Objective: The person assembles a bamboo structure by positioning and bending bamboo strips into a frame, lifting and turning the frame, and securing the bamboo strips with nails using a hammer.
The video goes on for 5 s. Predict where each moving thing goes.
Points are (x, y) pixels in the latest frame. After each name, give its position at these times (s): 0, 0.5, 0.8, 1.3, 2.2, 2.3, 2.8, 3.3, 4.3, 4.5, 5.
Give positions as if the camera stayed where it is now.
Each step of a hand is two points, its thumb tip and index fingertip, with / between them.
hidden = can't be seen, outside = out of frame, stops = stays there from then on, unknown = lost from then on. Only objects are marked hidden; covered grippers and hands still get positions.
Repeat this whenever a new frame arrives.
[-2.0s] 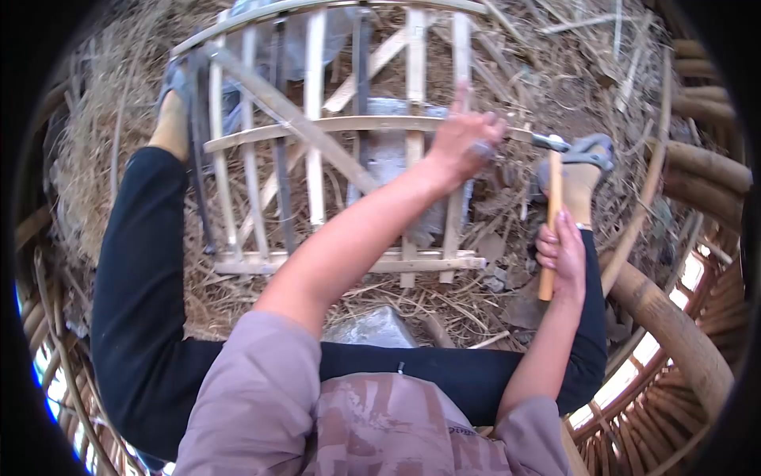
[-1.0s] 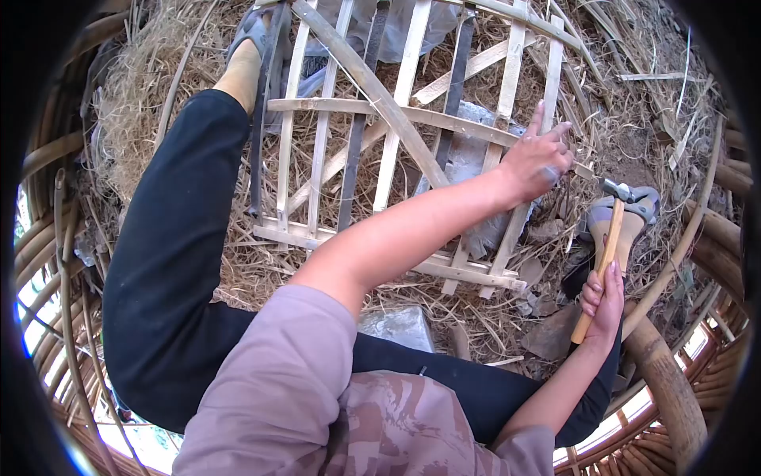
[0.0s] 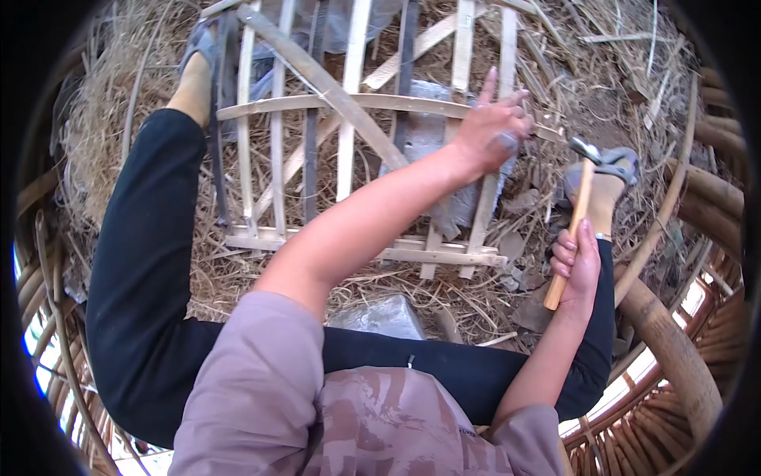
hammer with wooden handle: (578, 214) (573, 214) (565, 213) (570, 210) (581, 214) (582, 215) (576, 220) (566, 214) (563, 212) stops
left hand: (519, 132)/(524, 124) (517, 128)/(522, 122) (514, 126)/(519, 122) (519, 133)/(516, 127) (518, 141)/(515, 136) (518, 142)/(515, 137) (517, 143)/(520, 131) (513, 141)/(521, 126) (481, 102)/(478, 88) stops
right hand: (584, 218)/(576, 199) (580, 218)/(572, 199) (577, 219)/(568, 201) (578, 214)/(569, 196) (589, 217)/(580, 200) (589, 218)/(580, 201) (583, 223)/(575, 205) (571, 217)/(565, 199) (571, 212)/(563, 195) stops

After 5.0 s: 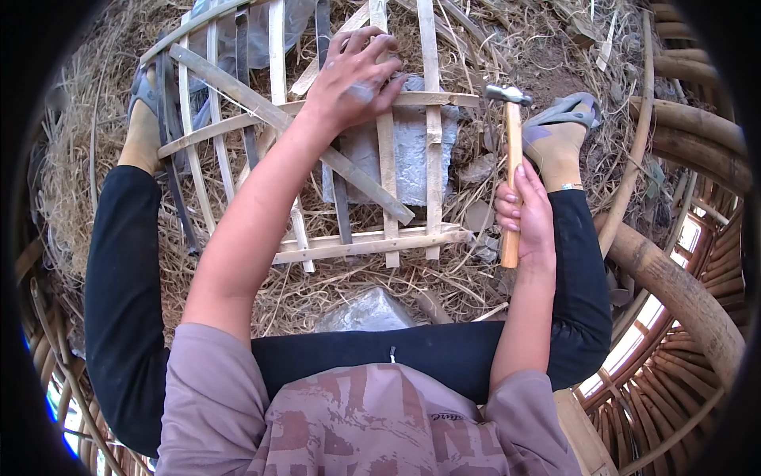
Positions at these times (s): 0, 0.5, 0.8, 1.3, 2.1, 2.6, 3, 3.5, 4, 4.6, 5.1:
hammer with wooden handle: (514, 167) (501, 162) (501, 163) (509, 168) (507, 168) (506, 167) (486, 148) (474, 112) (474, 105) (574, 162) (617, 284)
bamboo lattice frame: (302, 121) (287, 125) (286, 125) (300, 123) (300, 125) (301, 126) (299, 123) (300, 124) (301, 122) (303, 116) (304, 111)
left hand: (402, 79)/(395, 66) (398, 80)/(390, 70) (399, 80)/(391, 71) (401, 78)/(395, 67) (400, 76)/(393, 66) (399, 76)/(394, 67) (404, 82)/(395, 67) (408, 102)/(403, 71) (410, 86)/(410, 48) (166, 70)/(154, 82) (174, 89)/(159, 87)
right hand: (520, 167)/(508, 151) (526, 163)/(514, 147) (526, 165)/(514, 150) (525, 167)/(513, 152) (523, 172)/(508, 152) (522, 170)/(509, 150) (477, 133)/(484, 148) (463, 92)/(481, 110) (464, 92)/(481, 101) (528, 111)/(521, 122) (505, 57)/(529, 46)

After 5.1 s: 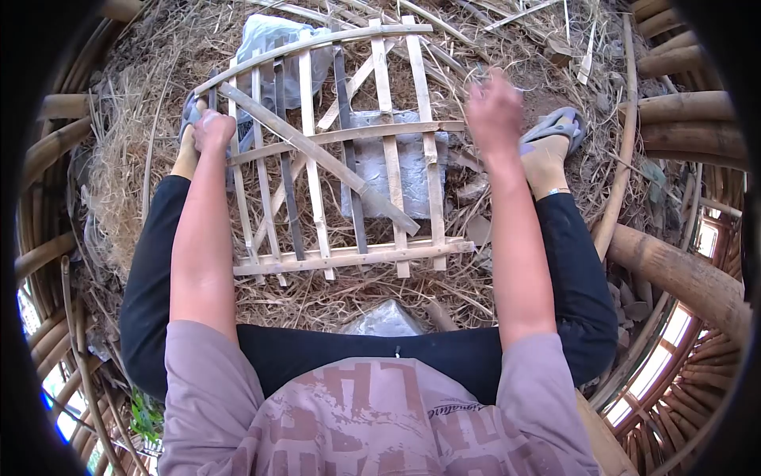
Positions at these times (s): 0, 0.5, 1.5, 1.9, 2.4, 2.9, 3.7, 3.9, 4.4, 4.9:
hammer with wooden handle: (555, 226) (615, 405) stops
bamboo lattice frame: (327, 145) (331, 144) (381, 63) (389, 56) (454, 62) (443, 78) (460, 82) (468, 63) (446, 115) (445, 110)
left hand: (222, 119)/(209, 117) (213, 100)/(203, 108) (95, 57)/(114, 59) unknown
right hand: (472, 85)/(492, 72) (444, 76)/(449, 80) (629, 74)/(621, 65) (593, 135)/(595, 94) (590, 157)/(590, 131) (587, 161)/(585, 146) (610, 172)/(612, 151) (614, 169)/(619, 148) (629, 173)/(635, 147) (633, 172)/(644, 155)

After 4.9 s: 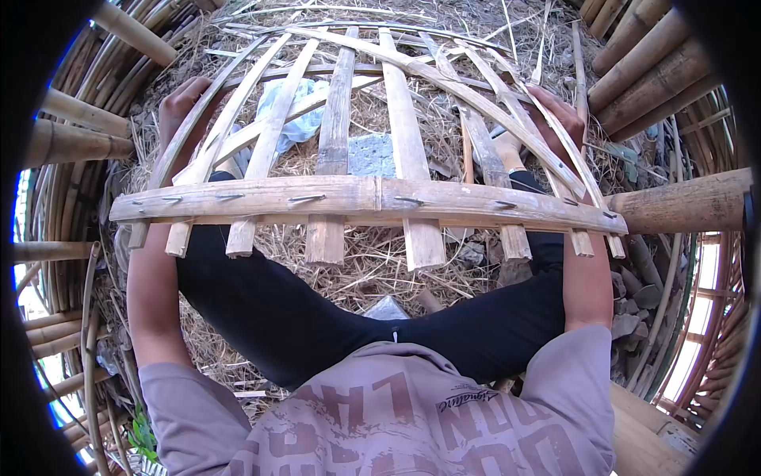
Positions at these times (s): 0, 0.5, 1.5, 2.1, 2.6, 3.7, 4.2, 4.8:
bamboo lattice frame: (366, 89) (368, 78) (374, 84) (367, 99) (361, 106) (366, 91) (362, 90) (361, 96)
left hand: (224, 91)/(216, 89) (221, 109)/(215, 97) (235, 103)/(228, 100) (239, 119)/(237, 112) (238, 120)/(233, 111) (240, 111)/(239, 109) stops
right hand: (530, 106)/(530, 90) (526, 111)/(526, 94) (517, 109)/(516, 98) (499, 120)/(499, 111) (495, 116)/(517, 123) (393, 110)/(415, 91) (430, 106)/(434, 88) (423, 107)/(423, 90)

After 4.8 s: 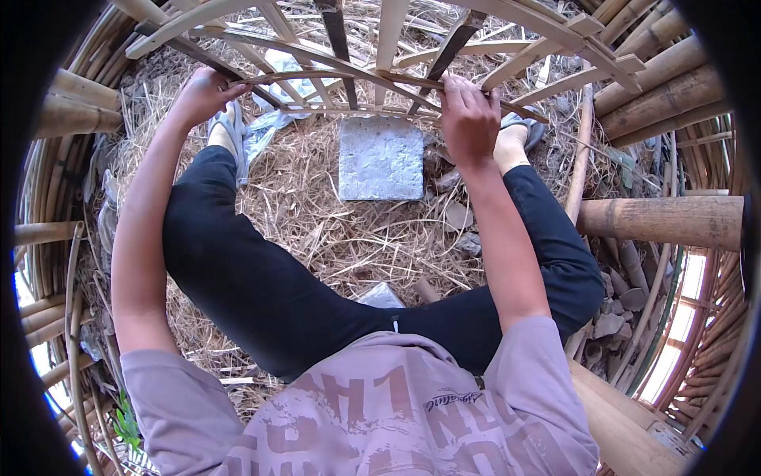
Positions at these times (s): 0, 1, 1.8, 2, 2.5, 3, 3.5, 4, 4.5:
bamboo lattice frame: (378, 75) (377, 74) (377, 74) (377, 73) (380, 73) (379, 67) (378, 59) (377, 59) (395, 83)
left hand: (246, 85)/(242, 80) (249, 86)/(246, 82) (251, 83)/(248, 77) (253, 81)/(249, 69) (254, 68)/(246, 72) (249, 70)/(244, 75) (248, 69)/(245, 72) (248, 66)/(242, 69) (235, 97)/(228, 107)
right hand: (442, 93)/(445, 76) (440, 99)/(443, 76) (441, 100)/(445, 76) (441, 100)/(445, 75) (445, 105)/(444, 77) (534, 98)/(564, 92) (504, 78)/(522, 54) (514, 81)/(517, 68) (517, 124)/(514, 117)

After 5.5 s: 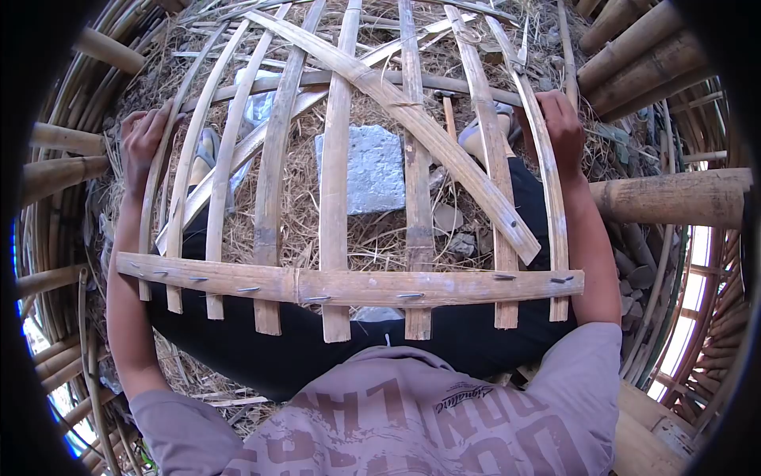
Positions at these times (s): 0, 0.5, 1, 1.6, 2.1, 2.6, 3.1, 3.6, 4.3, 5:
bamboo lattice frame: (363, 101) (364, 98) (358, 102) (338, 92) (332, 89) (343, 75) (337, 78) (336, 81) (322, 95) (324, 95)
left hand: (176, 122)/(171, 99) (173, 120)/(170, 97) (181, 116)/(175, 98) (192, 136)/(183, 124) (205, 146)/(198, 132) (212, 149)/(213, 144) (213, 150)/(214, 143) (147, 90)/(140, 98) (202, 79)/(187, 38) (219, 61)/(197, 35)
right hand: (518, 108)/(532, 100) (520, 107)/(535, 99) (510, 113)/(528, 104) (476, 120)/(484, 112) (470, 108)/(480, 105) (469, 92)/(481, 92) (472, 95)/(478, 94) (469, 106)/(477, 102) (468, 121)/(476, 115) (468, 117)/(477, 112)

